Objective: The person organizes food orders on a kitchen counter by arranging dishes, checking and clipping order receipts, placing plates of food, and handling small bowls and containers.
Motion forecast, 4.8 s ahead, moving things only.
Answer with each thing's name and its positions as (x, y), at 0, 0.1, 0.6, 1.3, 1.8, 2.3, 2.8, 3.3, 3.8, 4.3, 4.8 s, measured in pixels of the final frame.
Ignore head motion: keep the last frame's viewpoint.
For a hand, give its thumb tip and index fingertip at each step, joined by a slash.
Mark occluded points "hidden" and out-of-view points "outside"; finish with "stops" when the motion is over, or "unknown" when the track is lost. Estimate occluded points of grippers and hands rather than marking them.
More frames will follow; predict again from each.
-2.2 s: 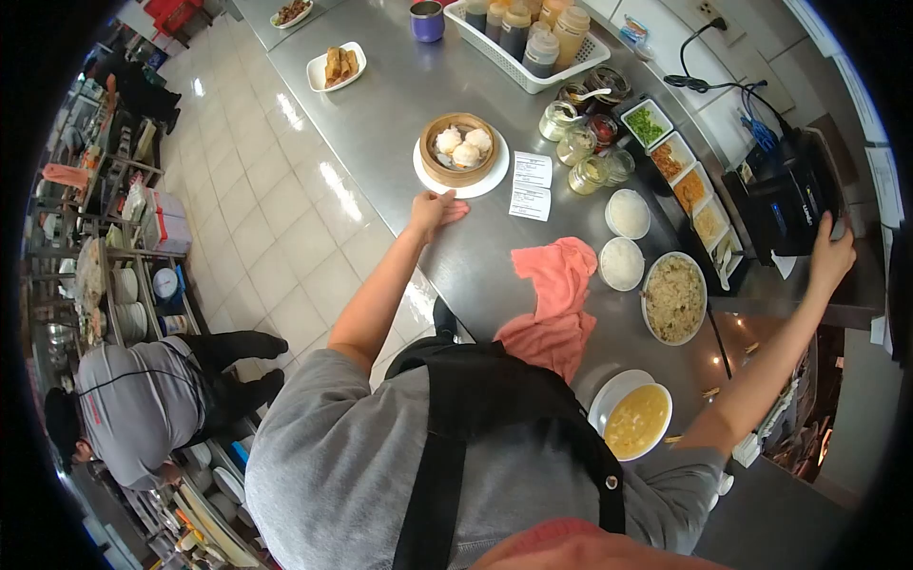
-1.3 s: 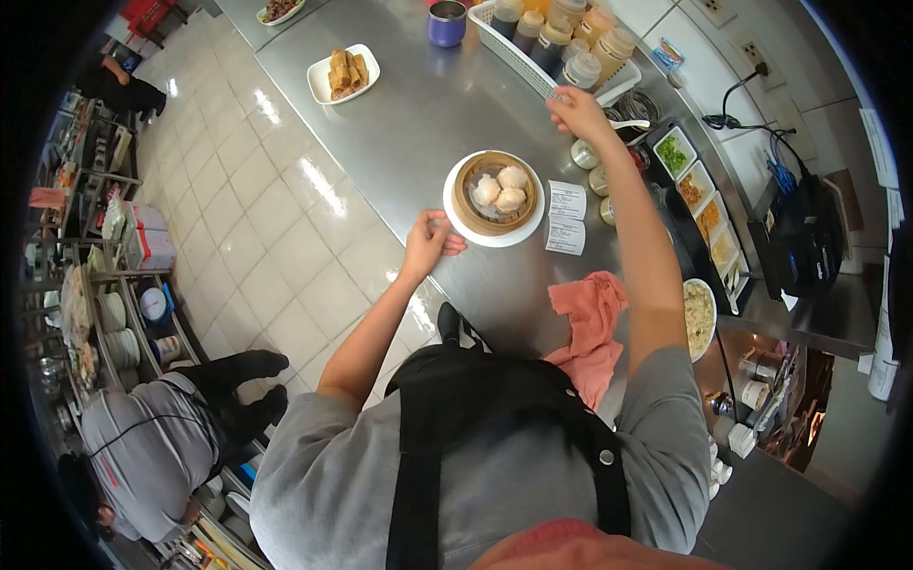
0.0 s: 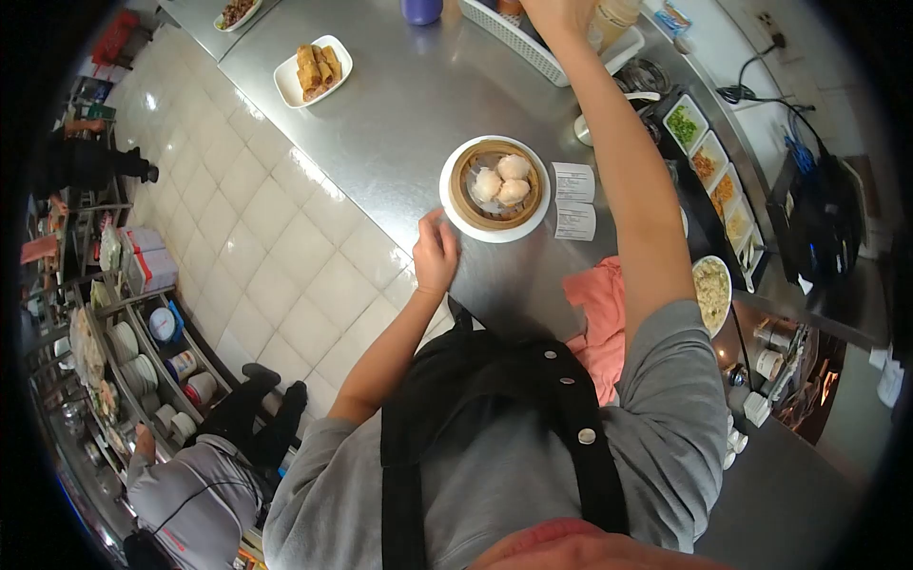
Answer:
bamboo dumpling steamer on white plate: (495, 187) (495, 187) (495, 187) (495, 187) (495, 187) (495, 187) (479, 198) (489, 205) (605, 283) (666, 348) (670, 392)
small red sauce squeeze bottle: (512, 7) (535, 1) (585, 169) (561, 173) (531, 169) (543, 104) stops
left hand: (446, 224)/(441, 213) (447, 222)/(441, 210) (459, 220)/(452, 183) (455, 218)/(451, 175) (462, 209)/(449, 169) (402, 215)/(395, 196) (427, 213)/(417, 194) (437, 209)/(436, 194) (576, 263)/(586, 241) (648, 336)/(651, 310) (652, 396)/(659, 371)
right hand: outside outside (574, 209)/(586, 163) (567, 189)/(555, 174) (542, 188)/(527, 166) (534, 99)/(575, 84) (527, 200)/(538, 181) (527, 246)/(532, 229) (613, 386)/(612, 355) (729, 466)/(730, 453) (690, 432)/(687, 428)

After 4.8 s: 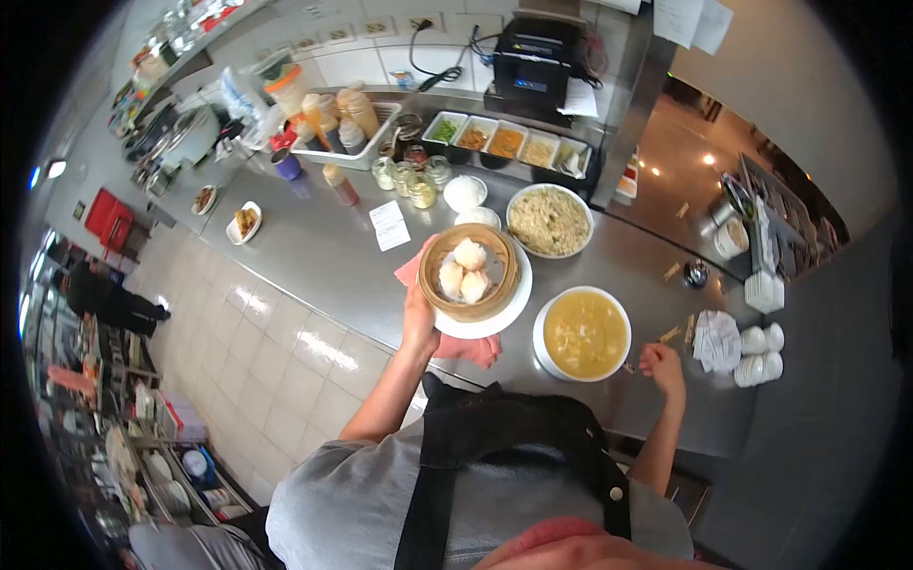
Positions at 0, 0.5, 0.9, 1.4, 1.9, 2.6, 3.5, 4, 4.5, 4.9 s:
bamboo dumpling steamer on white plate: (471, 275) (465, 310) (459, 328) (460, 327) (466, 326) (500, 324) (550, 311) stops
bowl of yellow soup on plate: (583, 335) (585, 334) (589, 333) (611, 322) (630, 290) (657, 260) (669, 217) (673, 197) stops
wooden clothespin: (669, 333) (669, 333) (669, 333) (669, 333) (669, 333) hidden hidden hidden hidden (654, 359)
left hand: (421, 273)/(432, 259) (414, 310)/(420, 296) (409, 330)/(414, 316) (410, 329)/(417, 315) (419, 329)/(424, 314) (453, 322)/(456, 308) (513, 296)/(521, 294) (509, 301)/(507, 302) (575, 18)/(566, 17) (668, 195)/(677, 174)
right hand: (648, 349)/(643, 350) (619, 329)/(614, 327) (621, 334)/(616, 330) (639, 338)/(634, 333) (650, 320)/(648, 317) (663, 292)/(663, 294) (673, 249)/(671, 252) (675, 233)/(675, 229) (665, 342)/(665, 323) (666, 355)/(665, 348)

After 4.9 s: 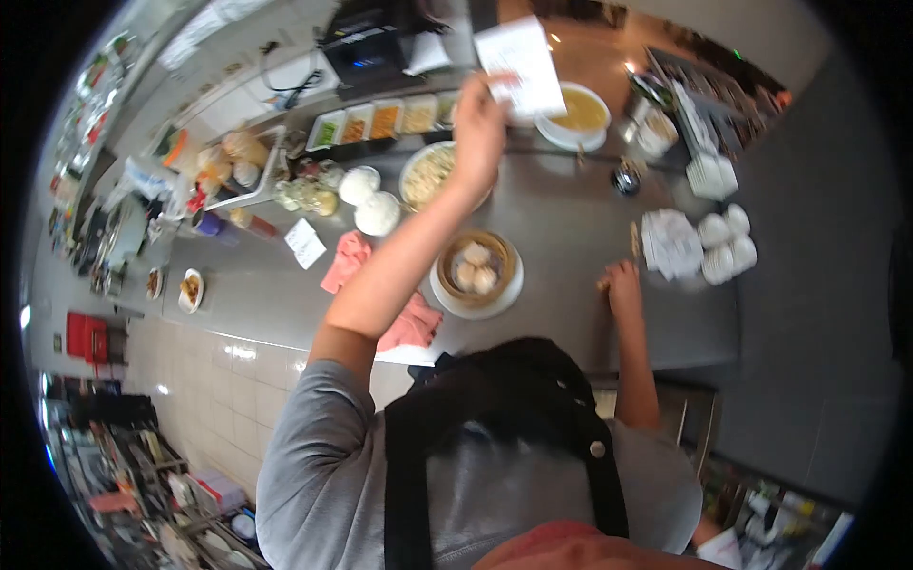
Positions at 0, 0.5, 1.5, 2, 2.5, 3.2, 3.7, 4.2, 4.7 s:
white order receipt: (521, 68) (566, 287) (565, 285) (552, 139) outside outside outside hidden hidden
wooden clothespin: (602, 284) (603, 285) (622, 293) (618, 291) (617, 288) (617, 288) (615, 288) (609, 288) (614, 297)
left hand: (513, 109)/(513, 83) (547, 304)/(561, 289) (544, 300)/(554, 291) (511, 164)/(520, 145) outside outside outside (347, 2)/outside (444, 392)/(448, 384)
right hand: (612, 276)/(610, 269) (604, 298)/(608, 292) (625, 298)/(628, 296) (616, 291)/(625, 293) (618, 289)/(625, 290) (616, 288)/(623, 289) (613, 289)/(620, 290) (611, 295)/(618, 292) (528, 374)/(525, 370)

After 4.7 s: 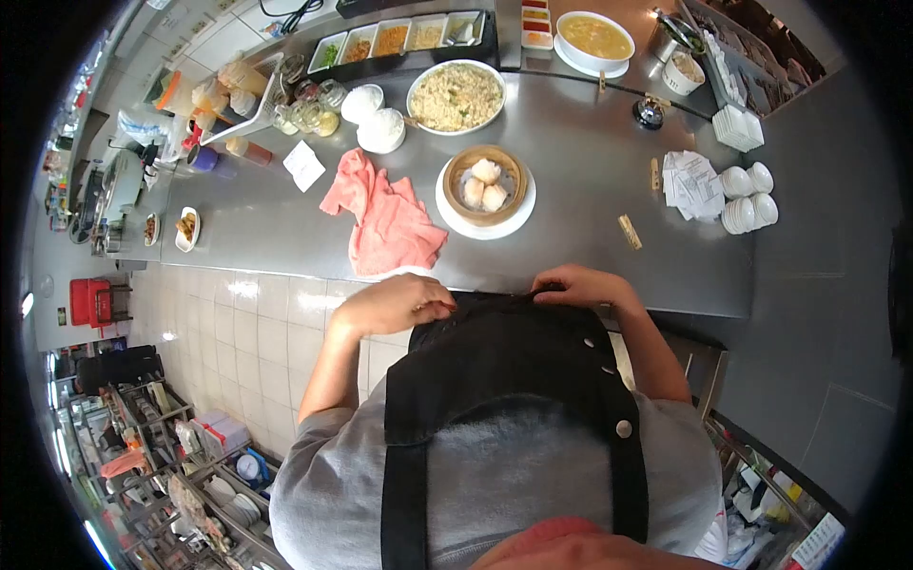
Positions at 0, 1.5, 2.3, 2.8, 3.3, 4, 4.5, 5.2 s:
bamboo dumpling steamer on white plate: (485, 188) (485, 188) (485, 188) (485, 188) (485, 188) (485, 188) (485, 188) (556, 169)
wooden clothespin: hidden hidden hidden (690, 330) (550, 189) (547, 188) (548, 188) (615, 185)
left hand: (445, 316)/(450, 308) (469, 468)/(473, 463) (452, 407)/(459, 403) (427, 276)/(434, 260) outside outside outside (397, 92)/(403, 72)
right hand: (537, 302)/(534, 298) (580, 320)/(573, 312) (635, 294)/(628, 299) (704, 338)/(697, 327) (569, 181)/(566, 186) (565, 181)/(562, 185) (548, 196)/(545, 199) (593, 193)/(594, 192)

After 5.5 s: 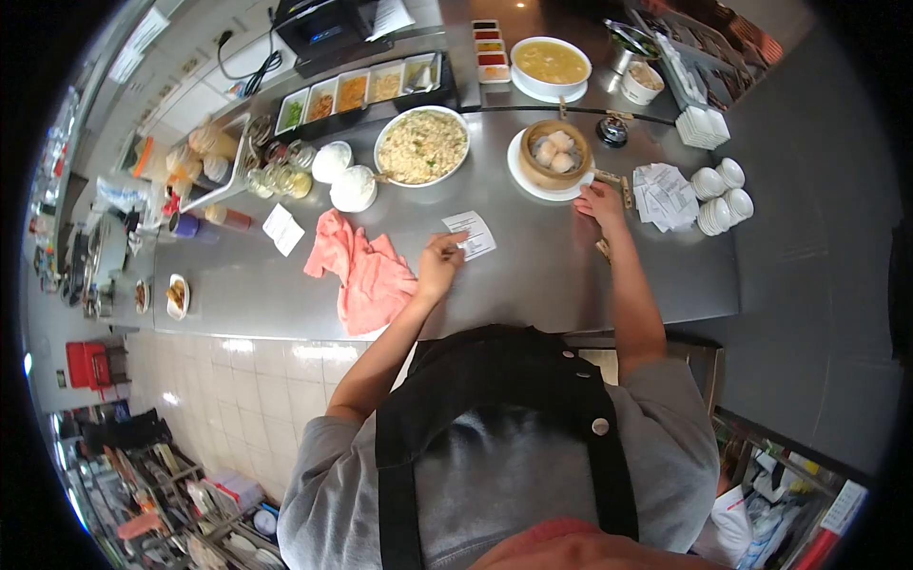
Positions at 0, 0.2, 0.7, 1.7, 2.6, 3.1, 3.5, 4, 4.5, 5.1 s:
white order receipt: (469, 235) (473, 234) (470, 234) (467, 231) outside hidden hidden hidden hidden hidden
wooden clothespin: (602, 248) (581, 226) (512, 164) (486, 246) (556, 247) (562, 249) stops
small white sauce dish: hidden hidden hidden hidden hidden hidden hidden (717, 215) (712, 201) (456, 239)
left hand: (461, 253)/(466, 236) (464, 258)/(467, 241) (466, 257)/(462, 241) (460, 256)/(458, 240) (173, 14)/(163, 7) (447, 99)/(453, 73) (499, 159)/(510, 147) (409, 295)/(402, 265) (413, 290)/(398, 261) (393, 284)/(375, 263)
right hand: (582, 185)/(582, 186) (598, 247)/(611, 234) (521, 183)/(520, 184) (501, 261)/(490, 242) (567, 253)/(569, 247) (557, 239)/(559, 225) (620, 195)/(619, 190) (710, 209)/(719, 208) (726, 196)/(730, 204) (462, 257)/(460, 253)

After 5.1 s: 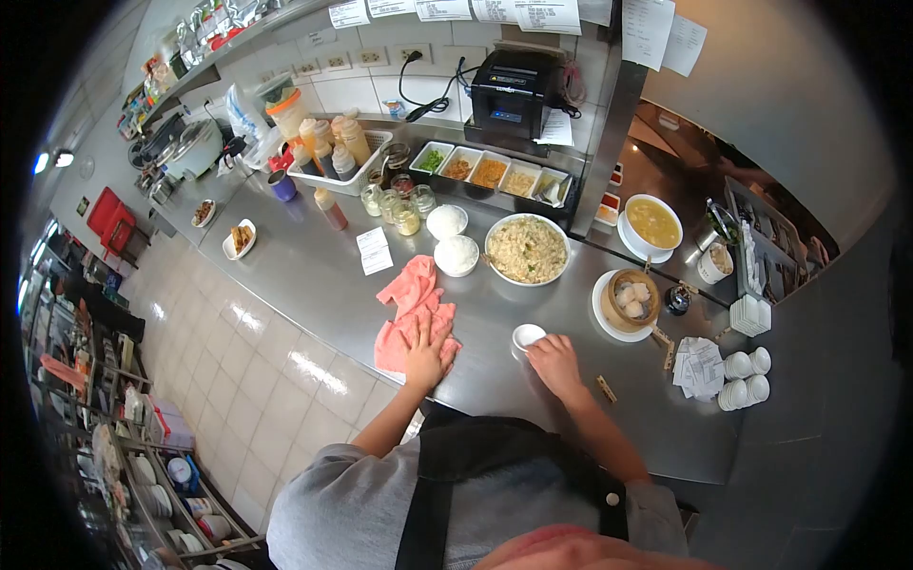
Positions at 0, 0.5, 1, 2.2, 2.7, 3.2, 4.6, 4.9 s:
white order receipt: (548, 14) (548, 14) (548, 14) (560, 346) stops
wooden clothespin: (606, 389) (604, 383) (601, 377) (562, 365) (581, 357) (616, 364) stops
left hand: (456, 349)/(450, 325) (454, 344)/(446, 320) (483, 55)/(477, 60) (549, 366)/(557, 347) stops
right hand: (527, 355)/(527, 351) (600, 369)/(605, 354) (602, 381)/(608, 376) (567, 372)/(571, 367) (581, 360)/(585, 361) (675, 272)/(673, 273) (689, 232)/(687, 233) (649, 323)/(645, 335)

